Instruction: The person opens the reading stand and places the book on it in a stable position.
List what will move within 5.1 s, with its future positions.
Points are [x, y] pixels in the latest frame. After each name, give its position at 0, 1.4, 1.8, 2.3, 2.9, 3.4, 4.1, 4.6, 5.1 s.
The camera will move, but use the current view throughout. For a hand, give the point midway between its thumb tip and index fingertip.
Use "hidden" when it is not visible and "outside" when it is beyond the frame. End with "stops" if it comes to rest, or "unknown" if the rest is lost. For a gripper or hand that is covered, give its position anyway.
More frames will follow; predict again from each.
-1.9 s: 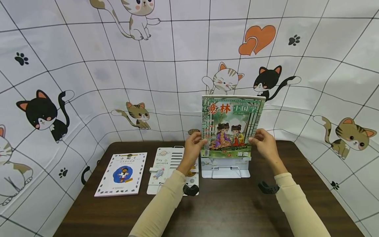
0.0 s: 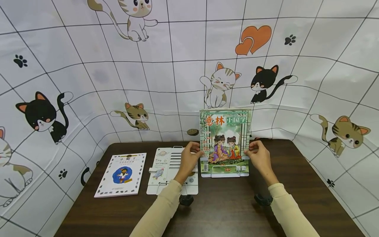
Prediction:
left hand: [200, 148] [172, 168] [162, 179] [156, 188] [155, 187] [155, 186] [154, 186] [145, 164] [149, 160]
right hand: [245, 147] [201, 169] [187, 182] [184, 188] [183, 186] [183, 185] [184, 184] [193, 175] [192, 174]

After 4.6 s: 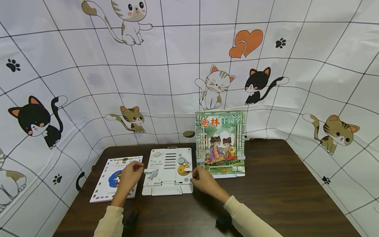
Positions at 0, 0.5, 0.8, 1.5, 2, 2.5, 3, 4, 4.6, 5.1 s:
white reading stand with space cartoons: [169, 170] [169, 170] [169, 170] [167, 166] [166, 166] [165, 167] [161, 167] [155, 165] stops
left hand: [142, 167] [146, 162] [146, 163] [145, 161] [142, 159] [141, 156] [143, 149] [151, 139] [149, 142] [153, 158]
right hand: [190, 176] [189, 175] [189, 175] [189, 170] [187, 161] [187, 165] [177, 174] [151, 179] stops

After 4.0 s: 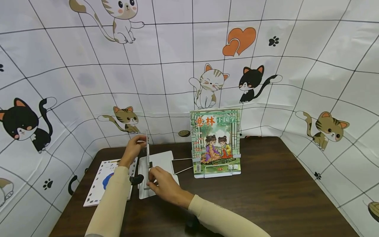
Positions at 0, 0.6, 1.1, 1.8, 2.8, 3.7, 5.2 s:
white reading stand with space cartoons: [150, 166] [149, 166] [151, 165] [148, 167] [148, 160] [157, 157] [163, 158]
left hand: [145, 140] [143, 143] [148, 159] [142, 161] [133, 158] [128, 151] [136, 146]
right hand: [147, 181] [146, 181] [145, 179] [153, 153] [153, 130] [168, 132] [165, 202]

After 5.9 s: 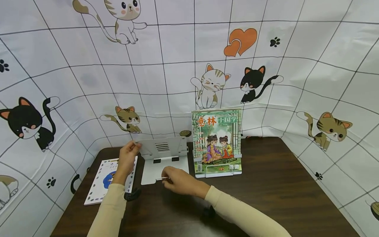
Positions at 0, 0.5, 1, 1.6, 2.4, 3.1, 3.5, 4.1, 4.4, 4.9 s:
white reading stand with space cartoons: [164, 157] [164, 157] [163, 159] [164, 160] [164, 160] [164, 160] [162, 162] [165, 166] [166, 166] [165, 170]
left hand: [140, 144] [140, 144] [140, 146] [140, 149] [139, 151] [138, 152] [137, 159] [161, 176] [170, 178] [156, 152]
right hand: [162, 180] [167, 172] [168, 169] [169, 168] [177, 148] [179, 143] [179, 138] [170, 132] [166, 133] [175, 153]

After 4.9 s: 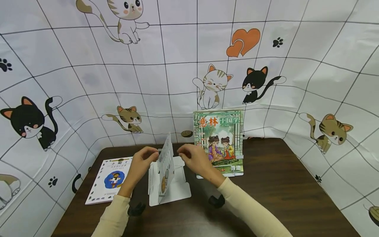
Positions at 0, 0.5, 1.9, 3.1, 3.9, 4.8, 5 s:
white reading stand with space cartoons: [166, 170] [167, 169] [166, 158] stops
left hand: [157, 152] [160, 141] [145, 147] [124, 160] [100, 178] [98, 178] [97, 177]
right hand: [176, 153] [169, 186] [185, 149] [163, 162] [139, 183] stops

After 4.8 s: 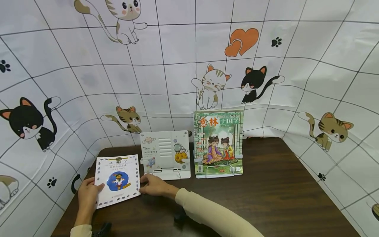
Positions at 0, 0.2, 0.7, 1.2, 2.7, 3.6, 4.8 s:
white book with blue circle picture: [117, 181] [116, 179] [116, 177] [127, 165] [163, 140] [166, 150] hidden
left hand: [97, 179] [97, 178] [96, 176] [108, 164] [146, 138] [147, 147] unknown
right hand: [138, 185] [138, 184] [137, 178] [147, 167] [182, 140] [183, 145] unknown

